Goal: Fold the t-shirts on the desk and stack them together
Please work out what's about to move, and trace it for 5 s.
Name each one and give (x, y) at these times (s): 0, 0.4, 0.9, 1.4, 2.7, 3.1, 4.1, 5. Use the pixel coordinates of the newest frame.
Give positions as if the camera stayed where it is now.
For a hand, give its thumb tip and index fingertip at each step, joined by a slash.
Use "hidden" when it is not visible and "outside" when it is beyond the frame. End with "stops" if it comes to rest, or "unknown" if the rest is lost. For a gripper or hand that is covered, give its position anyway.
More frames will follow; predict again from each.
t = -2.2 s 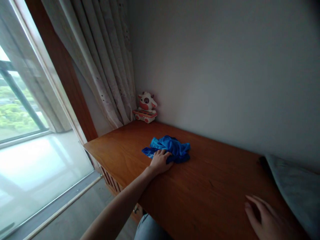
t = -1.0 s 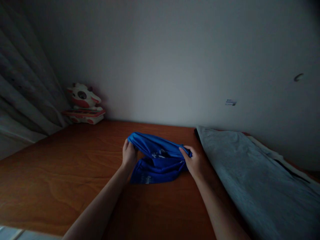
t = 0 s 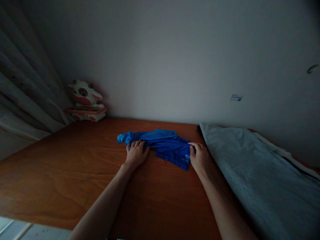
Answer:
blue Yantai marathon t-shirt: (159, 145) (161, 145) (165, 167) (167, 174) (174, 167) (174, 175) (171, 156) (166, 170)
left hand: (148, 147)/(146, 142) (149, 147)/(150, 148) (150, 146)/(150, 144) (152, 149)/(151, 150) (118, 133)/(121, 137) (148, 148)/(143, 138) (157, 156)/(156, 151) unknown
right hand: (191, 146)/(187, 143) (174, 154)/(176, 152) (179, 151)/(178, 148) (170, 160)/(173, 155) (199, 144)/(199, 142) (168, 163)/(170, 155) (182, 147)/(186, 145) (187, 154)/(184, 156)

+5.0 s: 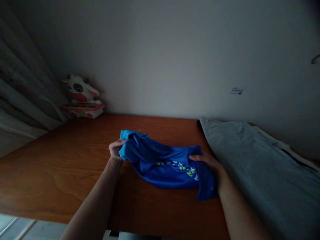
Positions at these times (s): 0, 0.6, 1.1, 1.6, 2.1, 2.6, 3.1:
blue Yantai marathon t-shirt: (166, 165) (162, 142) (164, 143) (163, 146) (163, 147) (163, 147) (157, 145)
right hand: (187, 148)/(184, 151) (184, 144)/(187, 143) (216, 138)/(212, 137) (222, 140)/(215, 136) (222, 140)/(214, 138) (217, 140)/(206, 134) (206, 135)/(203, 134)

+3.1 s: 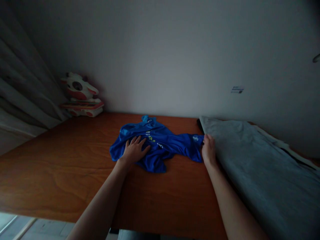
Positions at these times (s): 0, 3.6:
blue Yantai marathon t-shirt: (158, 144) (160, 155)
left hand: (149, 146)/(146, 139) (152, 139)/(150, 142)
right hand: (206, 134)/(204, 133) (173, 157)/(173, 153)

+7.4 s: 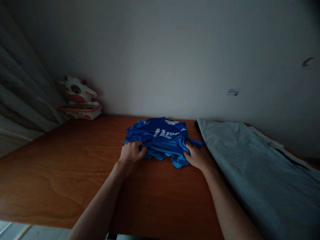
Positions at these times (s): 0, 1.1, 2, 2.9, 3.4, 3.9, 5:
blue Yantai marathon t-shirt: (164, 141) (157, 147) (159, 140) (158, 136) (160, 138) (158, 140) (159, 141)
left hand: (143, 146)/(143, 148) (155, 152)/(151, 145) (147, 150)/(151, 146) (137, 138)/(139, 136) (140, 149)/(140, 143) (123, 143)/(125, 147) (102, 156)/(112, 148)
right hand: (185, 151)/(180, 143) (202, 139)/(202, 138) (196, 142)/(196, 138) (198, 153)/(196, 139) (203, 146)/(202, 145) (208, 152)/(202, 146) (221, 153)/(222, 157)

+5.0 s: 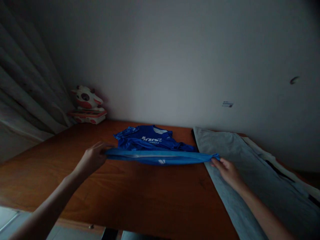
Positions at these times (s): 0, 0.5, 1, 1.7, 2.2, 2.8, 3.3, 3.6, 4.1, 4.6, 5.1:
blue Yantai marathon t-shirt: (154, 147) (150, 168) (153, 172) (154, 172) (155, 170) (164, 175) (163, 176) (160, 173) (160, 174) (158, 175) (158, 178)
left hand: (104, 158)/(113, 152) (80, 181)/(83, 187) (108, 153)/(108, 156) (134, 172)/(137, 159) (141, 180)/(143, 161) (138, 144)/(137, 141) (122, 137)/(120, 139) (125, 138)/(124, 134) (151, 150)/(150, 144) (148, 145)/(146, 139) (142, 144)/(144, 139)
right hand: (210, 160)/(212, 165) (229, 202)/(227, 195) (207, 179)/(208, 183) (196, 150)/(196, 159) (193, 142)/(194, 142) (204, 148)/(212, 146) unknown

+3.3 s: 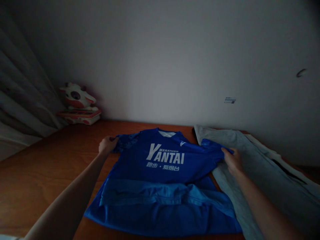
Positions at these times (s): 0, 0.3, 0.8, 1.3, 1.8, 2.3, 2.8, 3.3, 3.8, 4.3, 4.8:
blue Yantai marathon t-shirt: (164, 179) (160, 178) (160, 178) (159, 179) (159, 183) (160, 179) (162, 179) (157, 178) stops
left hand: (118, 139)/(116, 141) (121, 140)/(120, 135) (151, 153)/(149, 145) (146, 147)/(145, 141) (140, 146)/(142, 140) (149, 135)/(147, 126) (141, 148)/(132, 139) (113, 143)/(110, 143) (112, 139)/(112, 137) (134, 166)/(142, 154) (128, 156)/(133, 153)

